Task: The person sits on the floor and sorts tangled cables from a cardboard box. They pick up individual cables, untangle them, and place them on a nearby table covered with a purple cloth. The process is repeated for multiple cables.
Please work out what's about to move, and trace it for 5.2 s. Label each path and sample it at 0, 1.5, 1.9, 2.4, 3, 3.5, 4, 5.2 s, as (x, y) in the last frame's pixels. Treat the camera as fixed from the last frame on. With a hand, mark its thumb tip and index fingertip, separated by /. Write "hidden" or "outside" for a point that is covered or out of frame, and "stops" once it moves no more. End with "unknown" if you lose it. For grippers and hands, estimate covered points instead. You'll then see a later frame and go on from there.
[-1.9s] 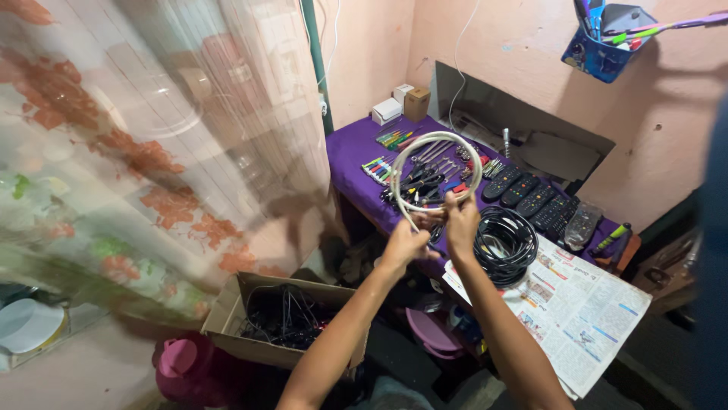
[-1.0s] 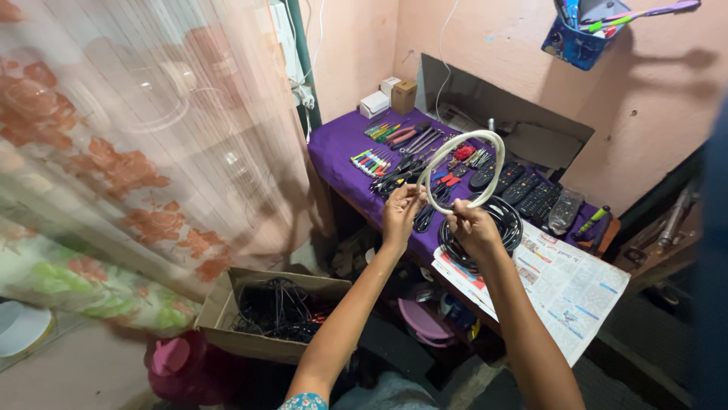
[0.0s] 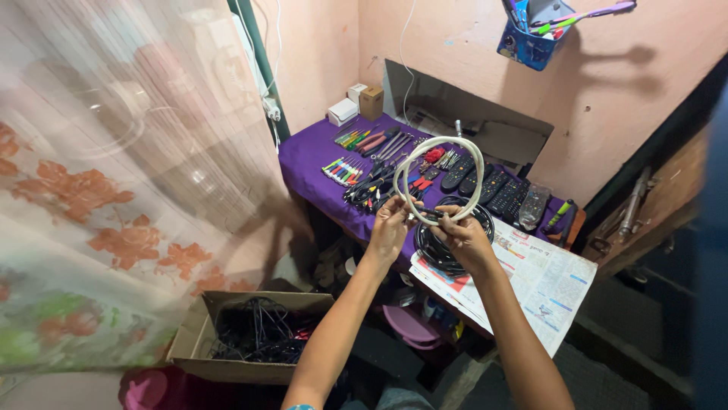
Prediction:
coiled white cable: (440, 180) (460, 222) stops
black cable: hidden hidden hidden hidden hidden hidden (242, 334) (214, 279)
open cardboard box of cables: (259, 337) (259, 337) (259, 337) (259, 337) (245, 349) (249, 348) (243, 345) (260, 345)
left hand: (409, 204)/(411, 201) (444, 231)/(424, 222) (424, 247)/(404, 233) (327, 309)/(314, 297) (221, 382)/(212, 366) (207, 373)/(202, 358) (194, 355)/(190, 344) (229, 305)/(231, 290)
right hand: (443, 219)/(440, 210) (478, 238)/(500, 225) (480, 226)/(505, 199) (351, 311)/(354, 286) (277, 384)/(277, 364) (246, 355)/(237, 348) (245, 318)/(241, 318) (217, 270)/(212, 272)

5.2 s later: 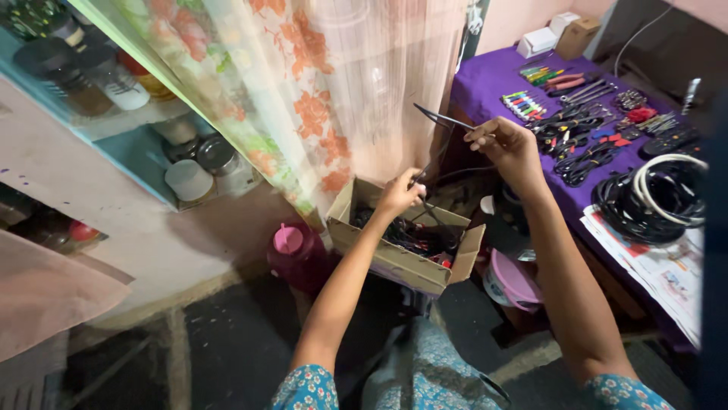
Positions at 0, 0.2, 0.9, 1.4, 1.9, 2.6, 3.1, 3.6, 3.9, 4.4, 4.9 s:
black cable: (438, 154) (432, 148) (448, 200) (506, 177) (517, 161) (487, 155) (478, 154) (461, 149) (462, 151) (470, 162) (480, 164)
left hand: (420, 186)/(422, 174) (418, 170)/(422, 179) (438, 162)/(451, 176) (481, 186)/(480, 180) (509, 183)/(507, 182) (493, 164)/(493, 176) (481, 160)/(483, 171) (469, 159)/(472, 161) (466, 159)/(467, 163) (472, 169)/(471, 176) (479, 177)/(480, 183)
right hand: (478, 140)/(477, 139) (484, 151)/(491, 140) (493, 196)/(495, 188) (549, 159)/(550, 163) (546, 128)/(551, 128) (538, 168)/(522, 160) (521, 168)/(521, 164) (570, 154)/(572, 153) (563, 158)/(566, 159) (579, 161)/(564, 133) (572, 146)/(591, 151)

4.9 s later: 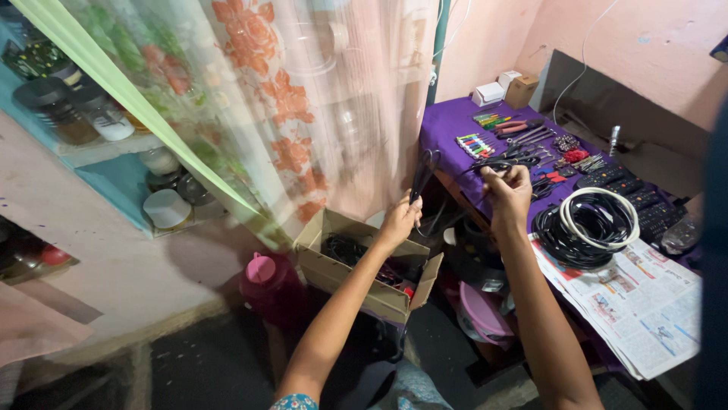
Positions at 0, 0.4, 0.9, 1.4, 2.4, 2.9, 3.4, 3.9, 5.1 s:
black cable: (419, 188) (408, 188) (353, 172) (344, 173) (434, 189) (433, 191) (426, 189) (390, 167) (438, 190)
left hand: (420, 200)/(423, 206) (413, 194)/(413, 203) (361, 171)/(364, 178) (352, 169)/(354, 176) (432, 199)/(419, 188) (435, 205)/(430, 201) (424, 205)/(415, 194) (398, 179)/(399, 181) (433, 208)/(425, 202)
right hand: (487, 171)/(502, 175) (488, 188)/(487, 184) (471, 225)/(470, 229) (460, 219)/(447, 202) (479, 155)/(476, 165) (463, 152)/(459, 158) (454, 153)/(446, 156) (458, 202)/(469, 191) (463, 159)/(456, 163)

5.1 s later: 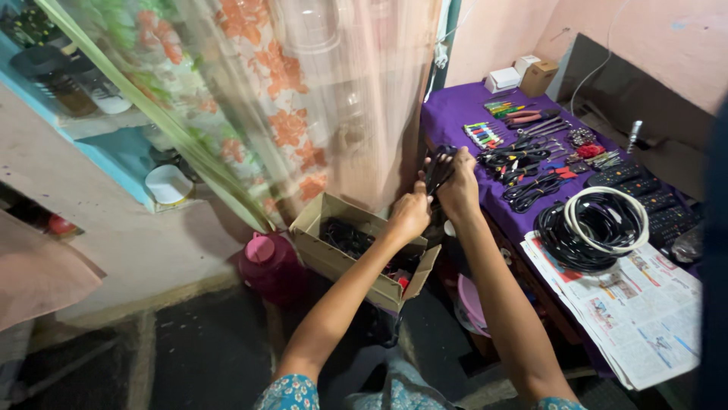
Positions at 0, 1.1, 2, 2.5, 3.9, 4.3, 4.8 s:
black cable: (435, 180) (375, 198) (390, 296) (390, 303) (387, 307) (368, 289) (366, 294)
open cardboard box of cables: (364, 251) (364, 251) (359, 262) (352, 261) (352, 252) stops
left hand: (428, 199)/(421, 192) (357, 224)/(358, 213) (341, 302)/(340, 303) (338, 288)/(346, 289) (346, 290)/(353, 290) (331, 284)/(334, 286) (334, 293)/(330, 295)
right hand: (462, 150)/(455, 153) (364, 194)/(363, 200) (382, 293)/(386, 292) (383, 301)/(386, 295) (380, 304)/(380, 298) (358, 285)/(362, 275) (359, 294)/(363, 284)

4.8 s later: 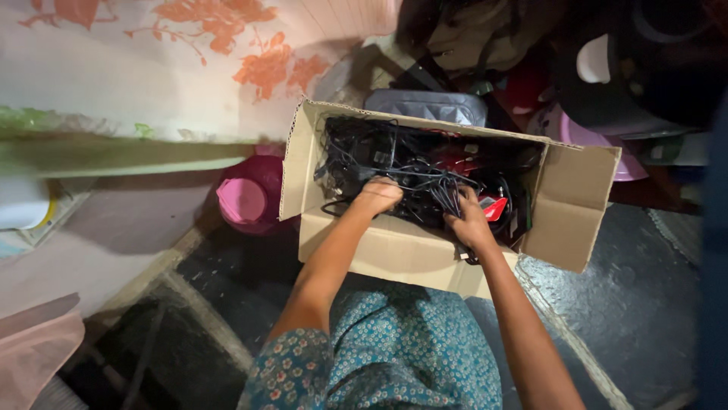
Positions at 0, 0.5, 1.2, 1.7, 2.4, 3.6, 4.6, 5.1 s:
black cable: (458, 214) (458, 211) (484, 207) (624, 213) hidden hidden hidden hidden
yellow rubber band: hidden hidden (401, 191) (548, 193) hidden hidden hidden hidden
left hand: (395, 197)/(389, 199) (396, 199)/(391, 200) (398, 191)/(392, 191) (547, 191)/(531, 175) unknown
right hand: (447, 217)/(448, 195) (447, 215)/(447, 194) (470, 194)/(478, 187) (561, 204)/(558, 184) unknown

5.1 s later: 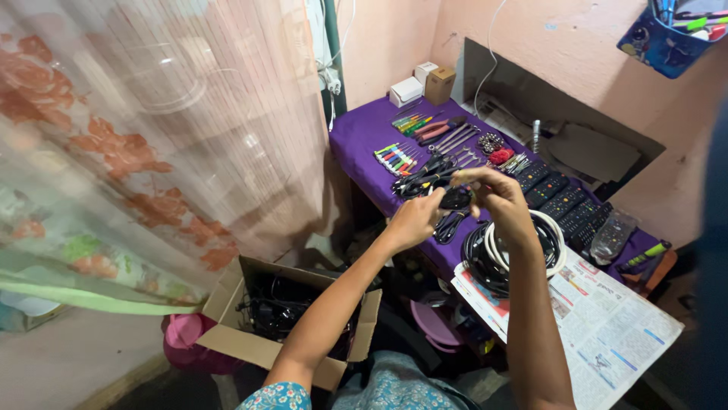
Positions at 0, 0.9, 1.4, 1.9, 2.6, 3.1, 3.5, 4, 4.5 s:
black cable: (438, 191) (406, 184) (407, 193) (440, 197) (453, 196) (453, 210) stops
yellow rubber band: (452, 186) (443, 203) (427, 193) (443, 198) (452, 197) hidden hidden hidden hidden
left hand: (439, 211)/(441, 195) (414, 182)/(424, 183) (424, 210)/(435, 201) (414, 204)/(416, 200) (449, 216)/(441, 208) (442, 222)/(437, 215) (449, 227)/(443, 220) (454, 234)/(441, 208) (351, 284)/(342, 256)
right hand: (477, 195)/(459, 176) (483, 198)/(440, 219) (444, 204)/(425, 208) (452, 203)/(453, 198) (460, 193)/(453, 192) (497, 199)/(501, 192) (521, 200)/(514, 195) (492, 214)/(486, 207) (377, 273)/(377, 260)

